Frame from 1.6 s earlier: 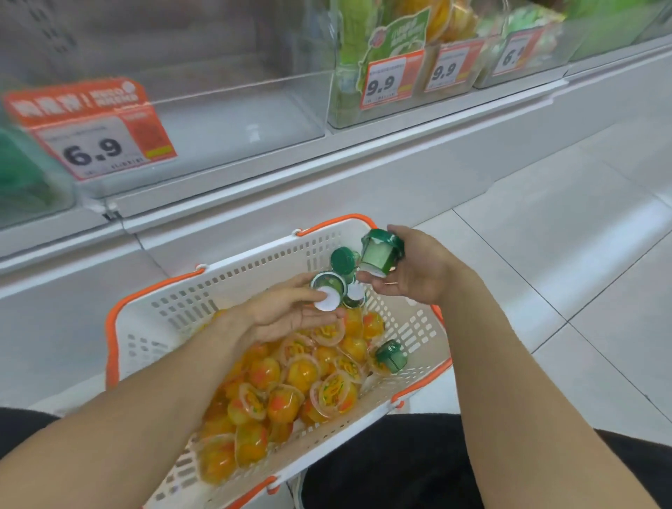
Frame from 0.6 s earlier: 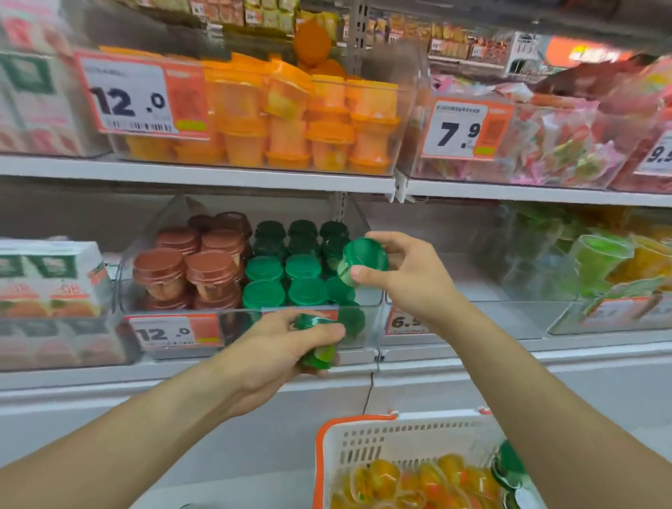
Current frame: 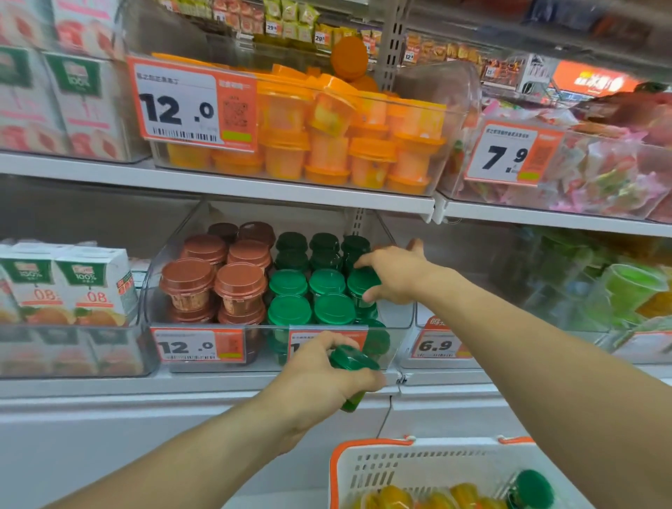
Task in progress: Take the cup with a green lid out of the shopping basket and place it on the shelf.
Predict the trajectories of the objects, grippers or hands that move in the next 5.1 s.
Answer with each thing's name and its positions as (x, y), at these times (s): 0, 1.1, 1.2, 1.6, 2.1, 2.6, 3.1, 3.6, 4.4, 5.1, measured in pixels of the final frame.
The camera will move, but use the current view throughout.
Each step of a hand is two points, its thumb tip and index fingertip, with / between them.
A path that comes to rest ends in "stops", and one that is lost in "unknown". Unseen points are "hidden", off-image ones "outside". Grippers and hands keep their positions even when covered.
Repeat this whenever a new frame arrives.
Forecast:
green-lidded cup: (354, 372) (388, 284) (385, 283) (378, 307) (373, 311) (378, 318) stops
green-lidded cup: outside outside outside outside outside outside outside outside outside (548, 479)
left hand: (385, 380)/(365, 349) (375, 321)/(360, 271) (359, 334)/(350, 284) (353, 350)/(344, 296) (354, 350)/(344, 298) (451, 422)/(430, 437) outside outside outside (514, 507)/outside
right hand: (361, 296)/(354, 261) (379, 285)/(386, 267) (374, 283)/(379, 259) (363, 305)/(379, 285) (354, 307)/(381, 300) (513, 428)/(524, 473) outside outside outside (546, 488)/(529, 478)

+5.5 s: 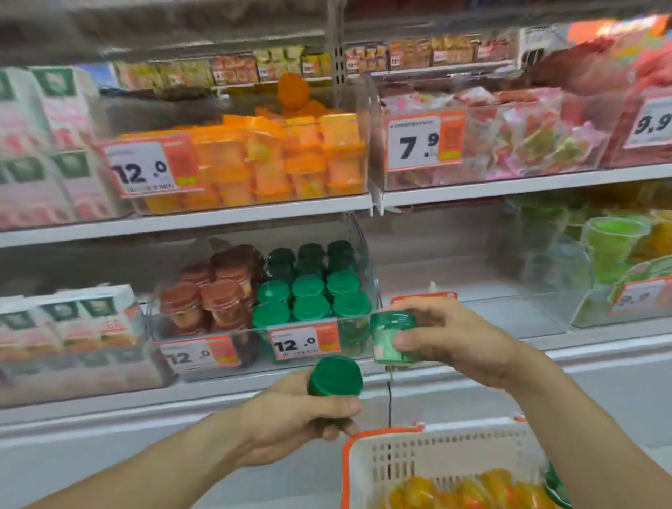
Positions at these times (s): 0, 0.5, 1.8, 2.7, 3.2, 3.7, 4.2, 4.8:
green-lidded cup: (393, 337) (325, 260) hidden (337, 263) stops
green-lidded cup: (335, 383) (285, 324) (292, 263) (302, 266) stops
green-lidded cup: (565, 466) (565, 466) (565, 466) (565, 466) (565, 466) (555, 460) (607, 466) (568, 433)
green-lidded cup: (559, 488) (559, 488) (559, 488) (559, 488) (559, 488) (561, 487) (563, 487) outside
left hand: (363, 417)/(356, 396) (309, 331)/(293, 316) (310, 344)/(277, 291) (328, 335)/(324, 343) outside/(472, 494) (563, 505)/(539, 470) (583, 499)/(557, 469) outside/(557, 494)
right hand: (392, 349)/(377, 322) (320, 268)/(325, 240) (287, 274)/(283, 239) (315, 278)/(319, 286) outside (567, 482)/(562, 444) (603, 490)/(609, 457) (555, 428)/(570, 435)

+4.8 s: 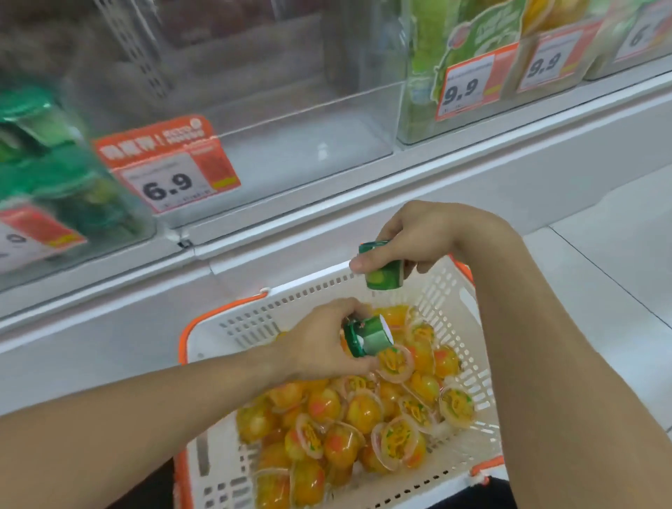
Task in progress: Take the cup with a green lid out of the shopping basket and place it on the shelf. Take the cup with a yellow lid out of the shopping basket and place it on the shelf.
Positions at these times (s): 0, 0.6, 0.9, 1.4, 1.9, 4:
green-lidded cup: (381, 264) outside outside (18, 135) (14, 135) (43, 144)
green-lidded cup: (368, 336) outside outside outside outside outside
left hand: (379, 361)/(372, 321) outside outside outside outside (295, 388)/(285, 360)
right hand: (348, 267)/(378, 267) outside outside (40, 154)/outside (21, 167)/outside (375, 376)/(376, 333)

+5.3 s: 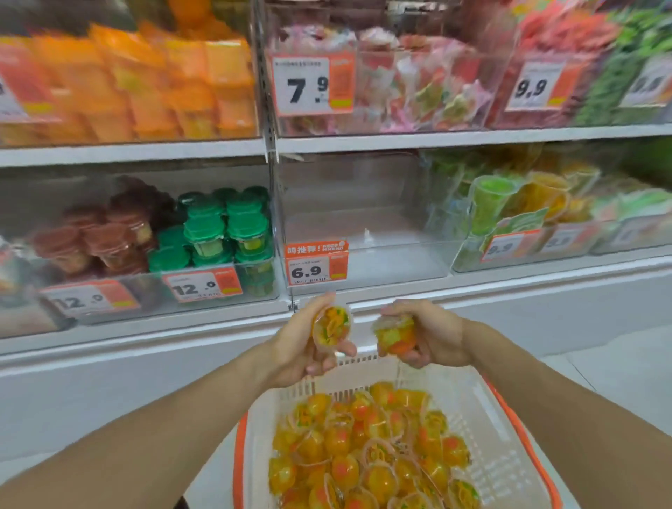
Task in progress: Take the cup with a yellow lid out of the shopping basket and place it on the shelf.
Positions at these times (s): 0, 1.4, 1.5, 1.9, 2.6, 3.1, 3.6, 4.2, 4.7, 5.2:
yellow-lidded jelly cup: (396, 334) (296, 211) stops
yellow-lidded jelly cup: (332, 326) (308, 300) (309, 296) (309, 254) (332, 215) (326, 210) stops
yellow-lidded jelly cup: hidden hidden hidden hidden hidden hidden hidden (401, 501) (405, 468) (390, 324)
yellow-lidded jelly cup: hidden hidden hidden hidden hidden hidden hidden hidden (337, 498) (345, 349)
left hand: (333, 296)/(346, 336) (292, 270)/(313, 278) (293, 271)/(316, 281) (300, 245)/(328, 241) (330, 240)/(313, 232) (337, 238)/(318, 208) outside/(348, 500) (339, 478)/(312, 477) (342, 499)/(321, 493) (360, 342)/(350, 360)
right hand: (377, 318)/(384, 336) (301, 210)/(301, 205) (305, 217)/(300, 208) (306, 269)/(300, 233) (320, 223)/(342, 206) (350, 196)/(351, 190) (392, 496)/(396, 483) (395, 505)/(405, 479) (384, 478)/(392, 464) (390, 328)/(386, 312)

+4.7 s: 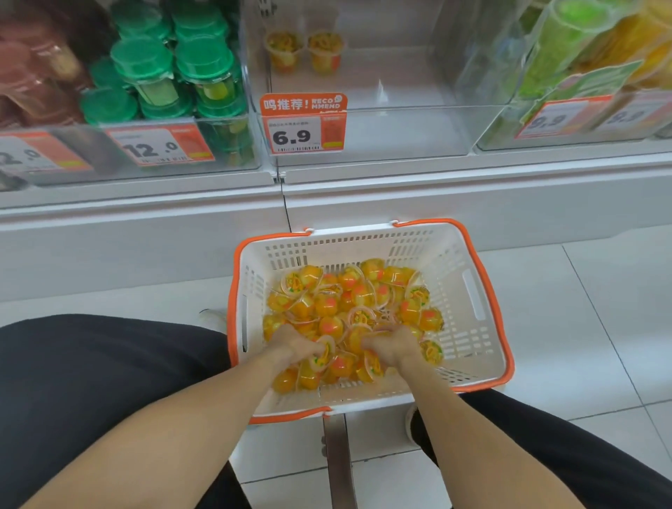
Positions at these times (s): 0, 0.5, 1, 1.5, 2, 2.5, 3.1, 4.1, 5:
yellow-lidded jelly cup: (382, 338) (387, 218) (373, 56) (373, 62) (366, 47) stops
yellow-lidded jelly cup: (320, 353) (332, 239) (304, 164) (326, 154) (338, 137) (363, 67) (408, 45) stops
left hand: (325, 354)/(307, 347) (348, 234)/(337, 250) (297, 140)/(307, 176) (315, 127)/(326, 165) (336, 114)/(341, 143) (365, 38)/(384, 78) (341, 81)/(336, 79) (367, 69)/(354, 109) (321, 382)/(323, 363)
right hand: (362, 343)/(372, 332) (386, 220)/(384, 199) (348, 56)/(369, 55) (351, 53)/(386, 35) (362, 37)/(368, 21) (360, 105)/(363, 24) (389, 43)/(405, 47) (445, 21)/(444, 14) (368, 367)/(380, 354)

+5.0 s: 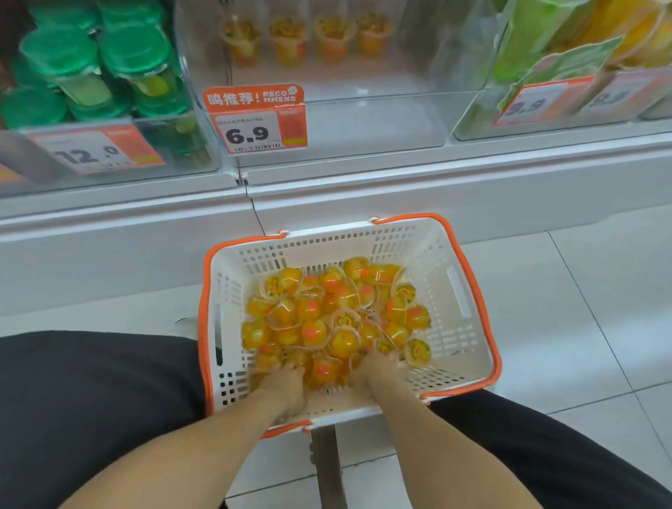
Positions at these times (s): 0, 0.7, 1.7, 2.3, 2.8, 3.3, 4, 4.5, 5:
yellow-lidded jelly cup: (360, 363) (386, 340) (373, 93) (258, 75) (255, 67) (239, 60) stops
yellow-lidded jelly cup: hidden (326, 365) (275, 129) (283, 182) (261, 173) (257, 108) (309, 80) (296, 69) (296, 60)
left hand: (304, 391)/(307, 370) (342, 360)/(303, 344) (257, 78)/(296, 110) (290, 188)/(258, 154) (268, 172)/(235, 138) (276, 103)/(224, 47) (300, 136)/(270, 80) (298, 153)/(277, 106) (335, 227)/(339, 218)
right hand: (353, 373)/(366, 358) (372, 333)/(385, 334) (388, 91)/(372, 75) (249, 107)/(266, 95) (235, 84)/(266, 80) (247, 104)/(232, 62) (281, 83)/(305, 84) (261, 61)/(294, 64) (425, 101)/(399, 136)

